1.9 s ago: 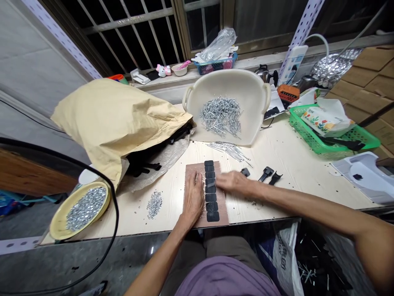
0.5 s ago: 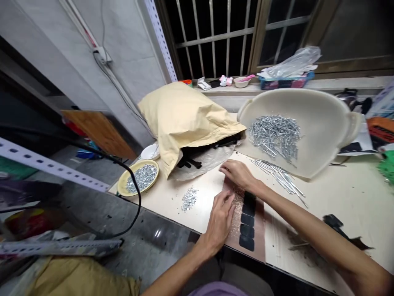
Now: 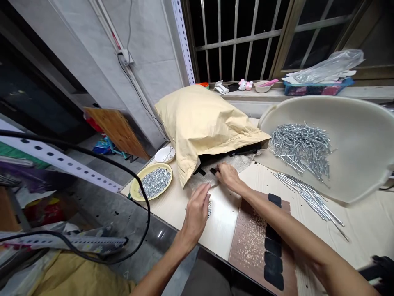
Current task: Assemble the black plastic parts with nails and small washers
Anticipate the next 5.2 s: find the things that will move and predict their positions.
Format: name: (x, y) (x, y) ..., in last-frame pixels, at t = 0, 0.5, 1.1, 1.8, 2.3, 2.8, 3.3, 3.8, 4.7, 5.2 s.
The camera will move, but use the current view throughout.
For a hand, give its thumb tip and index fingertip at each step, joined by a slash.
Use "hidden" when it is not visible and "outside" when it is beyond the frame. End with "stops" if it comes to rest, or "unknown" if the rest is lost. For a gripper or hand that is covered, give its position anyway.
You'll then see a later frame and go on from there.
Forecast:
bunch of black plastic parts: hidden (185, 173) (206, 179) (232, 194) (209, 181) (217, 180) (204, 185) (224, 182) (250, 197) (256, 202)
left hand: (210, 196)/(213, 183) (193, 173)/(196, 179) (217, 180)/(220, 182) (225, 195)/(236, 181) (222, 180)/(223, 186) (224, 183)/(224, 181) (217, 186)/(215, 178) (242, 189)/(238, 180) (271, 214)/(265, 201) (268, 213)/(266, 202)
right hand: (216, 173)/(215, 172) (188, 166)/(188, 161) (241, 167)/(238, 165) (233, 199)/(227, 173) (248, 166)/(248, 163) (230, 182)/(233, 180) (223, 174)/(224, 176) (244, 196)/(237, 191) (300, 183)/(299, 165) (298, 199)/(289, 201)

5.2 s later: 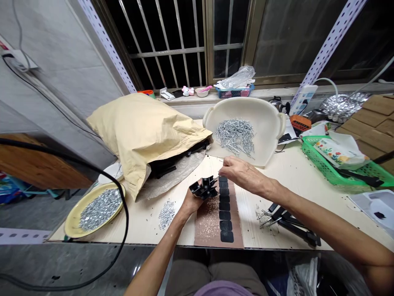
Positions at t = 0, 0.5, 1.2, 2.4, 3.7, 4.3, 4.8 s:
bunch of black plastic parts: (204, 189) (199, 183) (208, 184) (202, 179) (208, 177) (201, 173) (200, 178)
left hand: (213, 194)/(210, 186) (215, 194)/(211, 185) (222, 195)/(219, 184) (215, 190)/(213, 182) (226, 189)/(222, 182) (221, 185)/(215, 177) (217, 189)/(214, 182)
right hand: (222, 175)/(220, 178) (242, 168)/(245, 170) (232, 156)/(236, 134) (233, 166)/(231, 165) (216, 165)/(209, 159) (249, 174)/(249, 176) (250, 173)/(249, 175)

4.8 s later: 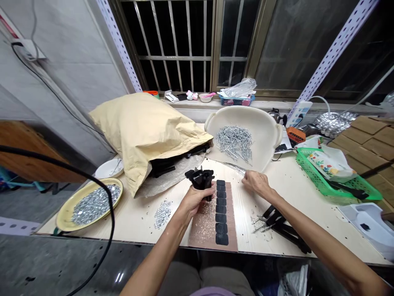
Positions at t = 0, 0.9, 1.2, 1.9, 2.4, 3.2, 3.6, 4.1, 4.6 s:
bunch of black plastic parts: (200, 178) (208, 175) (209, 179) (214, 178) (215, 177) (216, 161) (226, 158) (229, 160) (225, 162)
black plastic part with nail: hidden hidden hidden hidden hidden hidden (212, 166) (191, 165) (189, 169)
left hand: (217, 190)/(214, 183) (224, 188)/(222, 183) (224, 188)/(221, 182) (221, 189)/(223, 185) (221, 190)/(217, 190) (216, 168)/(213, 159) (220, 173)/(213, 158) (203, 162)/(203, 167) (200, 161)/(204, 166)
right hand: (248, 177)/(246, 179) (233, 162)/(231, 160) (246, 174)/(248, 176) (233, 151)/(236, 137) (210, 166)/(211, 157) (216, 165)/(213, 158) (222, 166)/(221, 162) (219, 162)/(223, 158) (215, 163)/(218, 160)

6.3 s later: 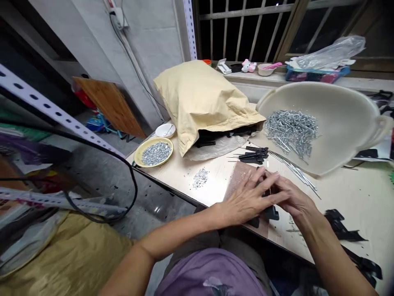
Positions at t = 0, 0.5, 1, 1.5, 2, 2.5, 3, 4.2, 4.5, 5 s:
black plastic part with nail: (268, 209) (252, 192) (237, 189) (246, 187) (252, 189) (251, 190) (253, 192) (297, 185) (295, 199) (296, 191)
left hand: (264, 204)/(285, 195) (187, 175)/(190, 174) (197, 172)/(199, 173) (215, 173)/(217, 173) (219, 174)/(220, 173) (220, 173)/(222, 174) (223, 176)/(224, 177) (247, 183)/(248, 175) stops

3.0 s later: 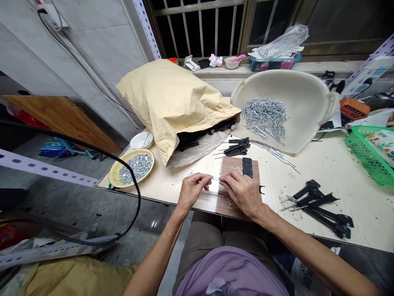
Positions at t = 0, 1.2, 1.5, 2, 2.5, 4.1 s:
black plastic part with nail: (243, 186) (279, 168) (280, 181) (279, 174) (279, 167) hidden
left hand: (211, 177)/(212, 178) (236, 178)/(236, 170) (234, 177)/(235, 171) (234, 178)/(236, 171) (233, 177)/(235, 171) (238, 180)/(237, 172)
right hand: (222, 183)/(221, 181) (260, 165)/(258, 165) (260, 179)/(257, 180) (260, 177)/(255, 179) (259, 169)/(255, 172) unknown

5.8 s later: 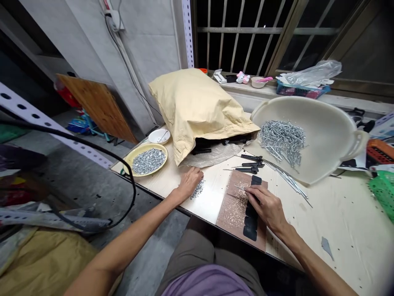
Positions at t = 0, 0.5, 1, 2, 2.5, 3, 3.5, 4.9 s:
black plastic part with nail: (254, 197) (256, 205) (255, 206) (249, 200) (260, 206) (268, 209) (272, 211) (287, 196)
left hand: (201, 178)/(202, 180) (205, 180)/(206, 182) (207, 185)/(207, 185) (228, 182)/(226, 183) (234, 186)/(231, 184) (239, 189)/(236, 186) (244, 191)/(241, 189) (247, 196)/(247, 188)
right hand: (250, 195)/(245, 190) (252, 205)/(246, 199) (248, 205)/(242, 199) (238, 195)/(231, 185) (243, 196)/(237, 188) (250, 199)/(244, 193) (253, 198)/(249, 197) (271, 188)/(268, 186)

